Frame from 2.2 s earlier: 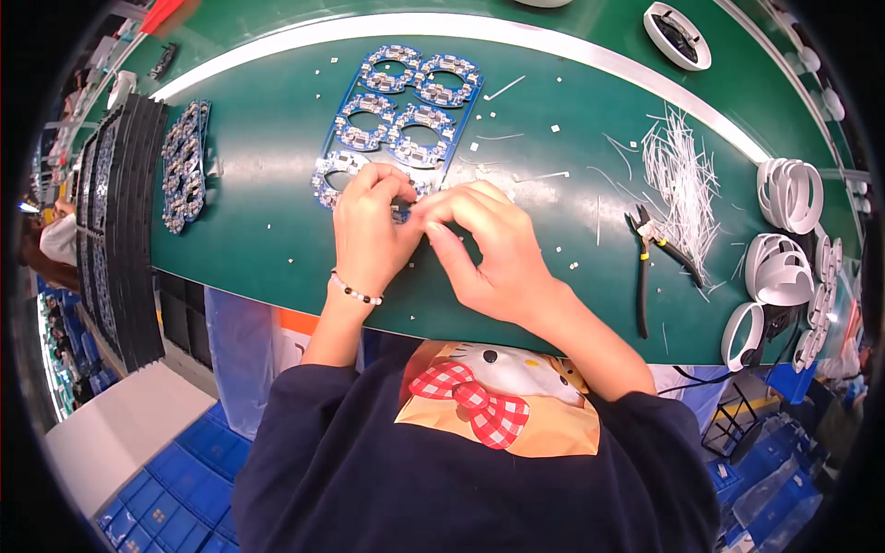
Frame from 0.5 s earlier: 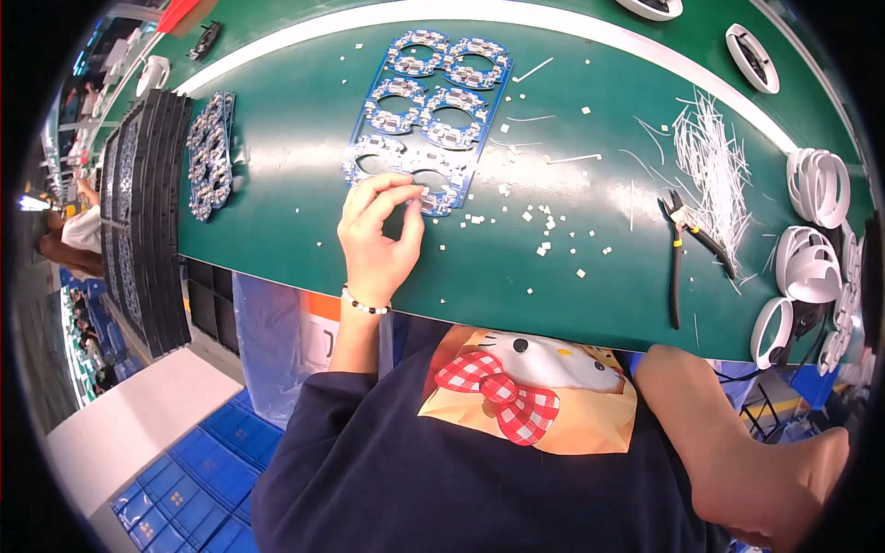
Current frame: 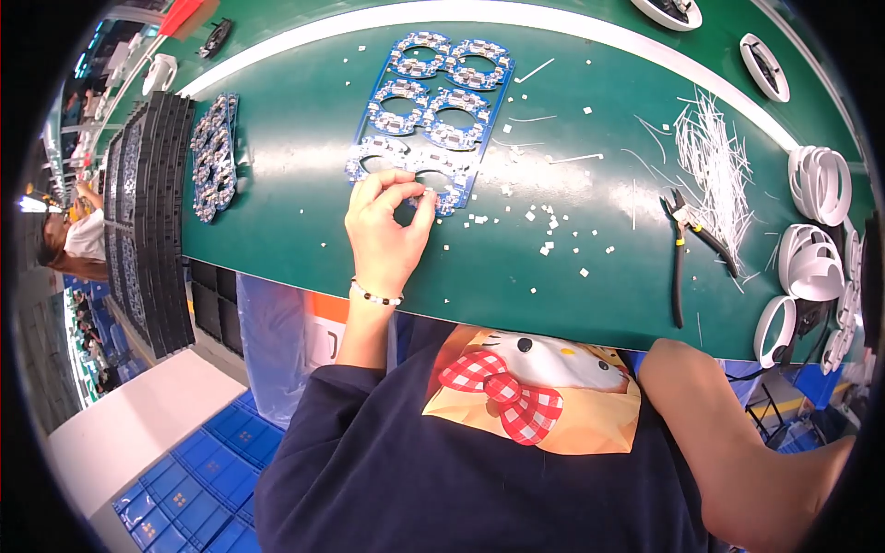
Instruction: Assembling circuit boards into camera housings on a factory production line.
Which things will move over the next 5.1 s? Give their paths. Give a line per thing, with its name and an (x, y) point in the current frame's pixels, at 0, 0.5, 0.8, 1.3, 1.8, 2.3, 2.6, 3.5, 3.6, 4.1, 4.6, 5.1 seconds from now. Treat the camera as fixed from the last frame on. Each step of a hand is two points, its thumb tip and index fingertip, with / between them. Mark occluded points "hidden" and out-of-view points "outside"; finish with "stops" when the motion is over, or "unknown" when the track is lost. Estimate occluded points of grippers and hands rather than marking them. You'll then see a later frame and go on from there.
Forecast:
blue six-ring circuit board panel: (429, 120) (429, 120) (429, 120) (429, 120) (429, 120) (429, 120) (429, 120) (447, 106) (445, 105) (202, 145) (213, 148) (155, 108)
left hand: (427, 195)/(419, 190) (419, 173)/(412, 172) (440, 198)/(429, 193) (431, 175)/(416, 185) (458, 196)/(449, 185) (468, 187)/(463, 184) (479, 180)/(474, 173) (428, 143)/(368, 103) (425, 137)/(379, 102) (189, 171)/(186, 165) (183, 180)/(190, 175) (132, 185)/(135, 163)

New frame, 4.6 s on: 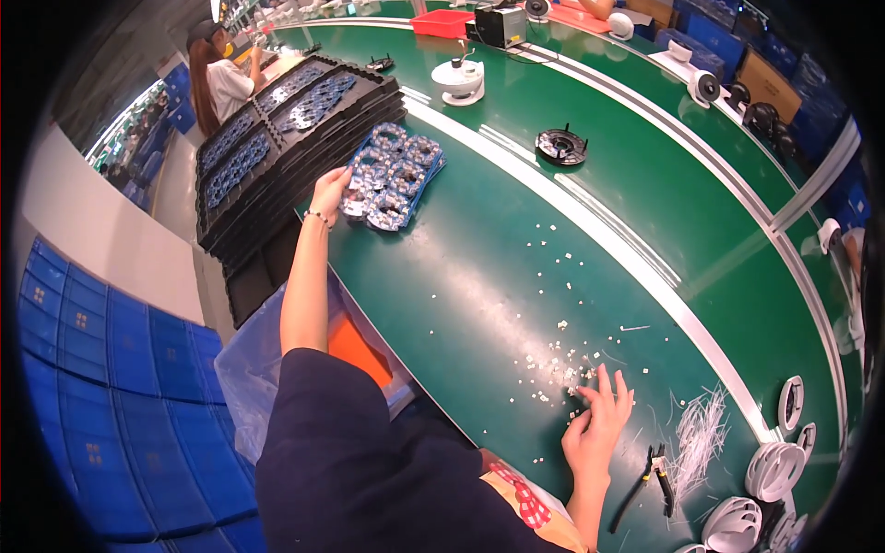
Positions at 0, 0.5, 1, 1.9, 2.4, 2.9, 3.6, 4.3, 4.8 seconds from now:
blue six-ring circuit board panel: (393, 174) (430, 130) (444, 133) (383, 189) (398, 187) stops
black round camera base with circuit board: (561, 145) (561, 145) (561, 145) (561, 145) (561, 145) (658, 225) (709, 323) (682, 316) (678, 350)
white plastic housing ring: outside outside outside outside outside outside (649, 501) (657, 493) (716, 358)
left hand: (352, 167)/(358, 170) (355, 147)/(371, 134) (363, 155)/(378, 138) (341, 188)/(345, 192) (505, 128)/(501, 118) (621, 185)/(616, 158) (652, 278)/(658, 253) (666, 319)/(669, 290) (654, 354)/(707, 317)
right hand: (587, 416)/(583, 395) (590, 415)/(583, 395) (590, 416)/(583, 395) (584, 430)/(580, 410) (669, 506)/(692, 496) outside (631, 516)/(646, 531) (629, 498)/(690, 478) (690, 377)/(752, 342)

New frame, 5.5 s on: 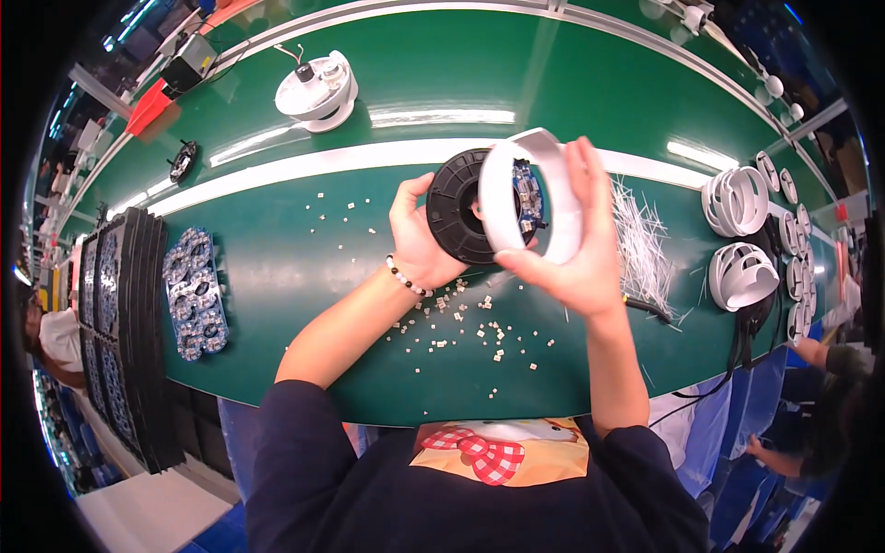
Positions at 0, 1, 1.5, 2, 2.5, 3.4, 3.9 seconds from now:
black round camera base with circuit board: (480, 206) (489, 228) (489, 219) (472, 192) (442, 158) (353, 94) (353, 94)
white plastic housing ring: (531, 202) (486, 226) (493, 218) (476, 199) (442, 155) (353, 92) (353, 92)
black and yellow cutting pliers: (642, 307) (642, 307) (642, 307) (642, 307) (642, 307) (625, 317) (653, 101)
left hand: (427, 174)/(487, 158) (411, 155)/(510, 173) (446, 194)/(505, 177) (422, 146)/(485, 160) (386, 128)/(433, 128) (317, 88)/(290, 82) (445, 81)/(429, 68)
right hand: (498, 253)/(581, 143) (474, 291)/(514, 154) (447, 262)/(552, 178) (516, 235)/(522, 196) (561, 282)/(579, 229) (632, 356)/(648, 314) (689, 123)/(694, 91)

